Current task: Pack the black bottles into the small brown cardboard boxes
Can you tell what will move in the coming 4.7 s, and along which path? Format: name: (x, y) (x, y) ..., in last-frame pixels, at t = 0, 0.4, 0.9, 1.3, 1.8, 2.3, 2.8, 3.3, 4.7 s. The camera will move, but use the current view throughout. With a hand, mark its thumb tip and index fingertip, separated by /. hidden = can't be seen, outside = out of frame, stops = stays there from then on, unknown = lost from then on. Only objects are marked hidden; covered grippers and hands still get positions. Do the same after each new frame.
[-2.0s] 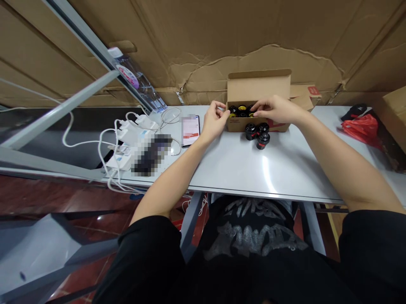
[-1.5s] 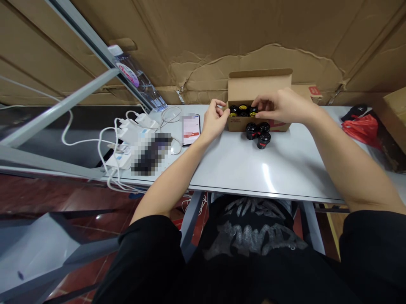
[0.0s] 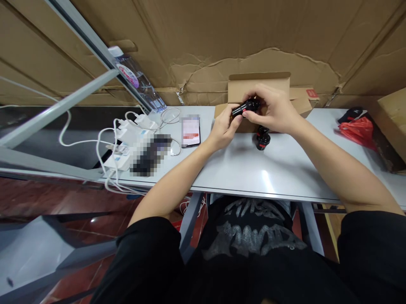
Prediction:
black bottle: (246, 107) (246, 110) (272, 100) (270, 100) (274, 101) (274, 100) (271, 102) (269, 103) (262, 111)
left hand: (244, 114)/(241, 112) (243, 113)/(242, 116) (232, 103)/(228, 108) (229, 111)/(226, 109) (227, 112)/(227, 109) (227, 113)/(228, 108) (228, 112)/(228, 107) (229, 112)/(228, 107) (231, 105)/(224, 106)
right hand: (242, 115)/(239, 103) (243, 118)/(240, 104) (263, 103)/(266, 97) (262, 104)/(264, 98) (266, 107)/(265, 100) (265, 108)/(267, 98) (266, 112)/(267, 88) (265, 114)/(262, 94) (254, 128)/(264, 120)

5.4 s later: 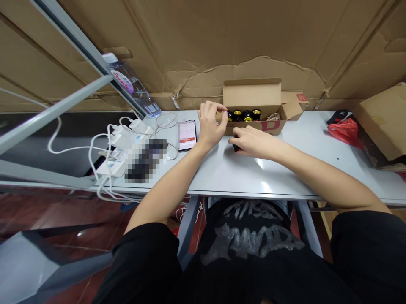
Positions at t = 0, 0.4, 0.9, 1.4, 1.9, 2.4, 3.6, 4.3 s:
black bottle: (237, 144) (242, 122) (263, 101) (262, 102) (266, 106) (265, 107) (263, 115) (259, 119)
left hand: (229, 110)/(224, 113) (219, 109)/(220, 111) (220, 107)/(219, 111) (219, 110)/(220, 112) (212, 109)/(217, 110) (213, 106)/(216, 110) (219, 107)/(217, 111) (218, 112)/(214, 110)
right hand: (237, 149)/(233, 146) (236, 130)/(234, 123) (254, 115)/(255, 101) (256, 112)/(255, 103) (261, 117)/(260, 108) (256, 117)/(261, 108) (253, 123)/(257, 116) (257, 120)/(267, 124)

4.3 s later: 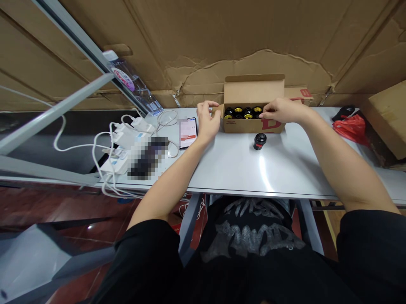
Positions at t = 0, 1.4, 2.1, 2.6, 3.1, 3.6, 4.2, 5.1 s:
black bottle: (259, 141) (253, 111) (264, 95) (269, 96) (268, 97) (275, 96) (271, 105) (267, 111)
right hand: (259, 117)/(268, 121) (249, 123)/(246, 111) (257, 103)/(255, 92) (262, 109)/(259, 94) (263, 109)/(257, 93) (270, 104)/(268, 97) (268, 113)/(265, 106) (280, 100)/(286, 96)

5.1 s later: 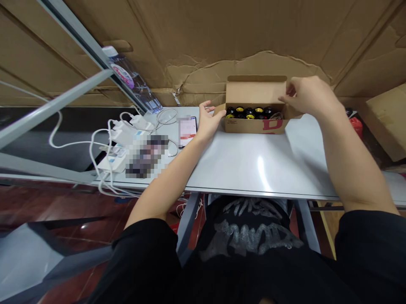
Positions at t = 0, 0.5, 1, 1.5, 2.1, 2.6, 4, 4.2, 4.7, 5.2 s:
small brown cardboard box: (255, 114) (254, 115) (255, 114) (255, 114) (255, 118) (244, 119) (223, 104) (225, 104) (221, 100) (221, 100)
small brown cardboard box: (301, 102) (301, 102) (301, 102) (301, 102) (301, 102) (301, 102) (278, 102) (277, 100) (274, 102) (273, 109)
left hand: (226, 110)/(211, 101) (233, 111)/(230, 112) (233, 111)/(225, 97) (235, 110)/(226, 94) (234, 117)/(231, 110) (226, 130)/(220, 115) (207, 111)/(205, 98) (211, 108)/(207, 96) (244, 155)/(244, 146) (234, 144)/(231, 119)
right hand: (281, 102)/(286, 98) (284, 94)/(285, 92) (284, 106)/(280, 104) (288, 102)/(293, 94) (285, 118)/(286, 112) (263, 129)/(271, 121) (281, 104)/(287, 92) (280, 107)/(284, 95) (288, 116)/(290, 105) (287, 133)/(282, 114)

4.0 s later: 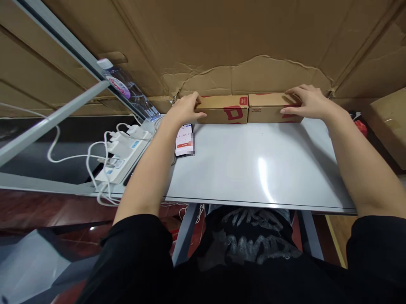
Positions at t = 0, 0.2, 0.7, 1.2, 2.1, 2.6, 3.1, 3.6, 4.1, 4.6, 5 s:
small brown cardboard box: (275, 108) (275, 108) (279, 117) (273, 127) (277, 132) (281, 131) (281, 127) (275, 132) (262, 123) stops
smartphone: (185, 140) (185, 140) (185, 140) (185, 140) (185, 137) (185, 131) (185, 129) stops
left hand: (205, 117)/(202, 104) (209, 114)/(204, 102) (243, 162)/(243, 152) (232, 151)/(228, 126) (195, 147)/(175, 131) (191, 138)/(177, 130) (221, 123)/(210, 107) (229, 119)/(227, 108) (240, 126)/(234, 117) (238, 123)/(237, 114) (236, 116)/(234, 113)
right hand: (279, 108)/(285, 96) (279, 111)/(283, 98) (287, 121)/(289, 108) (286, 139)/(280, 120) (288, 141)/(286, 124) (296, 145)/(297, 120) (295, 148)/(299, 126) (292, 141)/(295, 124) (279, 129)/(280, 114) (281, 124)/(284, 104) (279, 127)/(286, 102)

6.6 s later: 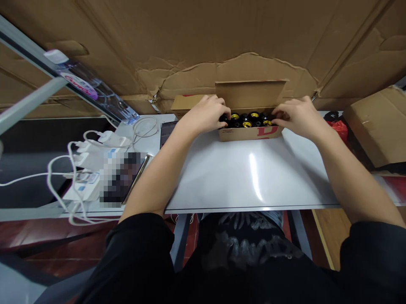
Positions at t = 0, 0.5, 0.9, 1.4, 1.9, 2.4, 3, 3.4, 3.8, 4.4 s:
black bottle: (223, 121) (223, 121) (227, 120) (237, 111) (244, 100) (243, 102) (230, 135) (230, 144) (227, 141) (227, 141)
black bottle: (268, 122) (267, 120) (269, 112) (267, 112) (264, 107) (261, 112) (252, 122) (252, 126) (245, 131) (242, 142)
left hand: (231, 122)/(227, 122) (223, 119)/(225, 123) (223, 115)/(227, 118) (229, 105)/(229, 104) (239, 107)/(248, 89) (250, 109)/(245, 82) (231, 142)/(235, 122) (231, 150)/(232, 141) (226, 131)/(226, 129) (229, 121)/(227, 116)
right hand: (266, 122)/(270, 119) (276, 117)/(269, 122) (273, 112)/(266, 109) (262, 111)/(261, 111) (248, 115)/(254, 108) (244, 123)/(250, 111) (248, 129)/(239, 108) (246, 131)/(239, 121) (246, 143)/(240, 127) (243, 144)/(239, 138)

